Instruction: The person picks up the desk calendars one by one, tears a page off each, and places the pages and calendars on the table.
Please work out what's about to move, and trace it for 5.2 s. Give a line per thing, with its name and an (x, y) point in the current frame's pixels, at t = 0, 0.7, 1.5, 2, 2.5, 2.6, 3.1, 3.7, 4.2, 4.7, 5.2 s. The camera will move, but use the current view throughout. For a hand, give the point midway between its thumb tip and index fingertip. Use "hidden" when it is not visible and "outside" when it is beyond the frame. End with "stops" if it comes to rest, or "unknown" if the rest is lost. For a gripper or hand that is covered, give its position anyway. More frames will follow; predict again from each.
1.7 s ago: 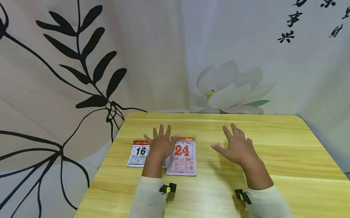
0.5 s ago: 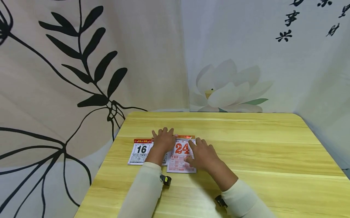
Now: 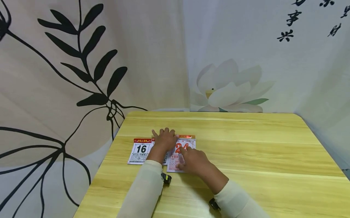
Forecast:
large red-print tear-off calendar: (182, 154) (182, 154) (184, 152) (186, 151) (190, 146) (191, 145) (195, 141) (199, 137) stops
left hand: (173, 133) (173, 134) (176, 133) (178, 131) (177, 126) (177, 125) (178, 122) (178, 118) (181, 116) stops
right hand: (176, 157) (177, 161) (182, 157) (188, 151) (195, 149) (196, 148) (202, 146) (209, 148) (211, 148) (211, 147) (211, 145)

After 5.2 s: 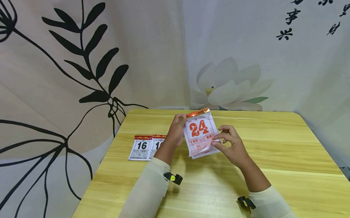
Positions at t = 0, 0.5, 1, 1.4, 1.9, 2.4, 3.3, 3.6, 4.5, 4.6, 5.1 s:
right hand: (210, 142) (209, 141) (209, 135) (200, 142) (195, 148) (194, 149) (193, 152) (193, 151) (196, 149) (196, 148) (203, 141)

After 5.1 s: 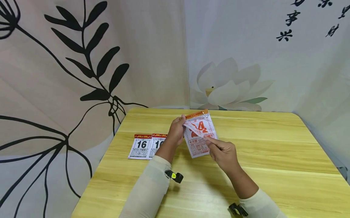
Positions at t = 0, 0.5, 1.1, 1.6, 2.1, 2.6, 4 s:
large red-print tear-off calendar: (201, 134) (200, 135) (200, 136) (196, 135) (195, 137) (197, 140) (214, 148)
red 24 calendar page: (201, 129) (201, 127) (204, 126) (211, 124) (228, 122) (238, 120) (254, 131)
left hand: (183, 116) (183, 117) (183, 118) (180, 118) (178, 119) (182, 121) (199, 127)
right hand: (203, 140) (208, 137) (211, 134) (221, 129) (235, 124) (238, 127) (242, 133)

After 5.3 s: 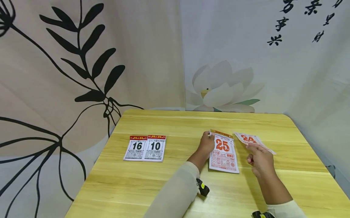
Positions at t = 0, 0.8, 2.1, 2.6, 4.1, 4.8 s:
large red-print tear-off calendar: (223, 152) (230, 150) stops
red 24 calendar page: (253, 143) (256, 147) (258, 150) stops
left hand: (208, 132) (211, 138) (216, 134) (210, 133) (166, 128) (149, 132)
right hand: (242, 145) (242, 150) (243, 154) (230, 150) (196, 144) (190, 144)

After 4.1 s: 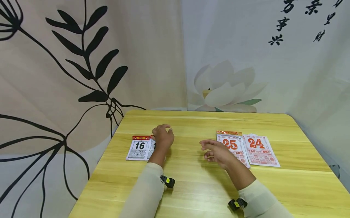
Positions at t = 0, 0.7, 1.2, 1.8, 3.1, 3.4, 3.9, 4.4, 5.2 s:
small black-print tear-off calendar: (153, 147) (153, 147) (159, 148) (159, 148) (163, 147) (163, 146) (167, 145) (174, 143) (186, 141)
left hand: (168, 128) (151, 132) (150, 134) (150, 136) (158, 131) (158, 131) (161, 130) (166, 129) (176, 126)
right hand: (198, 144) (192, 144) (190, 145) (189, 146) (185, 148) (184, 147) (183, 147) (182, 148) (188, 146)

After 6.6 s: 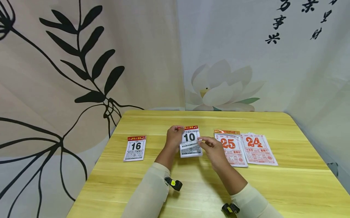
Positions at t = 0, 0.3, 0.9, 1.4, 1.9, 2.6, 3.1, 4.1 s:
right hand: (195, 140) (195, 140) (193, 138) (186, 143) (183, 146) (183, 147) (184, 146) (188, 142)

